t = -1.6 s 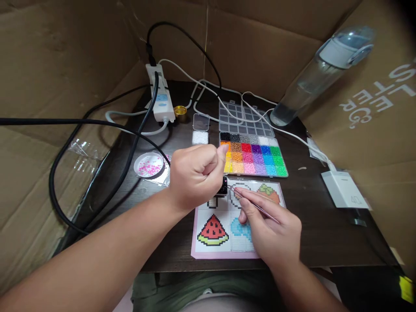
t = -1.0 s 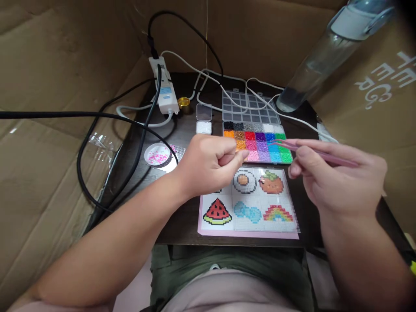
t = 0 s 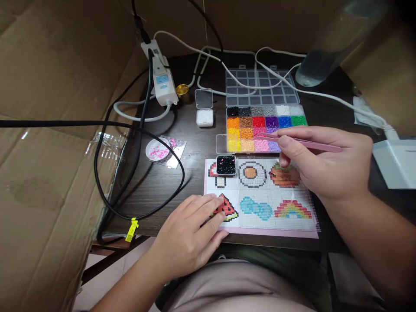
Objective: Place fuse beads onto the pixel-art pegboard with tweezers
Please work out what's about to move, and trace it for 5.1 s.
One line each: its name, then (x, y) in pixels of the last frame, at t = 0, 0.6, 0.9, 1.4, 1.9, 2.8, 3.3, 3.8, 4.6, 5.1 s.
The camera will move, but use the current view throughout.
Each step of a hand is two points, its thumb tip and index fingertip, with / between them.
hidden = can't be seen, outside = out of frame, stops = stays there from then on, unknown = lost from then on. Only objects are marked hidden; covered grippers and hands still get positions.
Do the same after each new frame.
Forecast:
pink tweezers: (304, 143) (266, 152) (261, 157) (263, 155) (266, 156) (264, 161) (264, 162) (264, 160) (264, 158) (264, 156)
left hand: (219, 230)/(227, 219) (211, 219)/(225, 212) (212, 199)/(225, 200) (220, 191)/(216, 187) (231, 196)/(212, 183) (241, 198)/(215, 154) (241, 199)/(215, 154) (241, 198)/(215, 154) (232, 177)/(220, 159) (231, 176)/(218, 159)
right hand: (278, 138)/(276, 134) (248, 153)/(247, 153) (244, 157)/(239, 156) (245, 158)/(242, 157) (248, 157)/(244, 158) (247, 161)/(242, 161) (247, 162)/(242, 163) (247, 161)/(242, 161) (247, 157)/(244, 158) (249, 157)/(246, 158)

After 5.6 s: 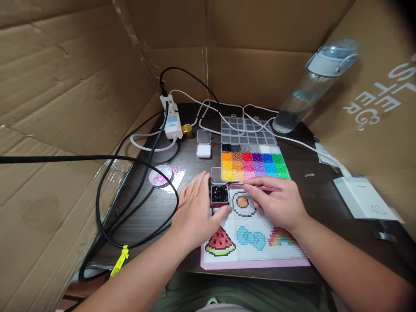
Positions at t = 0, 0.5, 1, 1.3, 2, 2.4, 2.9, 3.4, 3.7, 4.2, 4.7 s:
pink tweezers: (254, 186) (257, 186) (258, 183) (252, 188) (251, 190) (250, 191) (249, 191) (249, 191) (249, 191) (269, 184) (303, 210)
left hand: (227, 205)/(211, 175) (231, 188)/(220, 155) (225, 165)/(224, 164) (222, 168)/(223, 166) (219, 169)/(223, 167) (220, 169)/(223, 167) (220, 169)/(223, 167) (220, 168)/(223, 167) (220, 169)/(223, 167) stops
right hand: (244, 185)/(241, 186) (247, 185)/(244, 185) (248, 183)/(244, 183) (242, 186)/(237, 185) (239, 190)/(232, 189) (237, 190)/(232, 190) (237, 191)/(231, 189) (236, 191)/(229, 190) (234, 191)/(229, 190) (253, 182)/(248, 179) (291, 207)/(286, 201)

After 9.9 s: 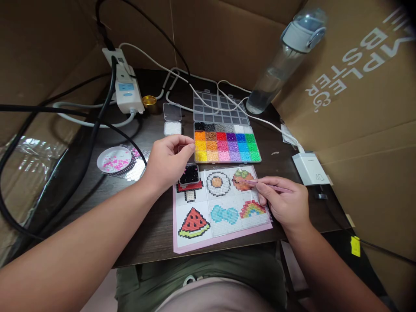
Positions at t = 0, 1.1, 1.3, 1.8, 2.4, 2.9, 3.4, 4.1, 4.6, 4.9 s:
pink tweezers: (269, 185) (284, 172) (289, 176) (289, 183) (273, 182) (279, 183) (274, 183) (268, 180) (268, 176) (269, 176)
right hand: (256, 183)/(252, 182) (295, 173)/(290, 172) (297, 175)/(295, 178) (292, 179)/(293, 183) (276, 182)/(276, 179) (272, 184)/(270, 181) (269, 185)/(267, 181) (254, 183)/(253, 177) (253, 177)/(252, 178) (257, 176)/(255, 172)

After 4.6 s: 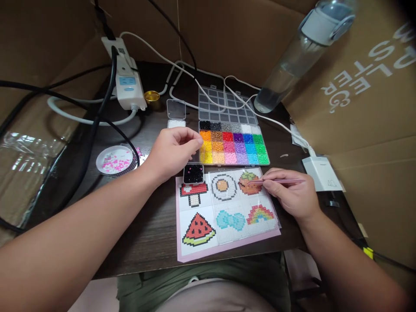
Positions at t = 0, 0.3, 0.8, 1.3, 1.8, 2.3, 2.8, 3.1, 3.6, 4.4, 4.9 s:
pink tweezers: (280, 181) (280, 181) (283, 179) (284, 179) (283, 180) (283, 179) (290, 174) (260, 175) (227, 185) (218, 184) (219, 184)
right hand: (263, 181)/(261, 182) (266, 180)/(264, 176) (267, 179)/(265, 173) (270, 179)/(266, 174) (267, 180)/(265, 175) (265, 180)/(263, 175) (275, 172)/(276, 166) (240, 175)/(238, 167) (215, 185)/(206, 182) (207, 184)/(200, 181) (206, 185)/(199, 181)

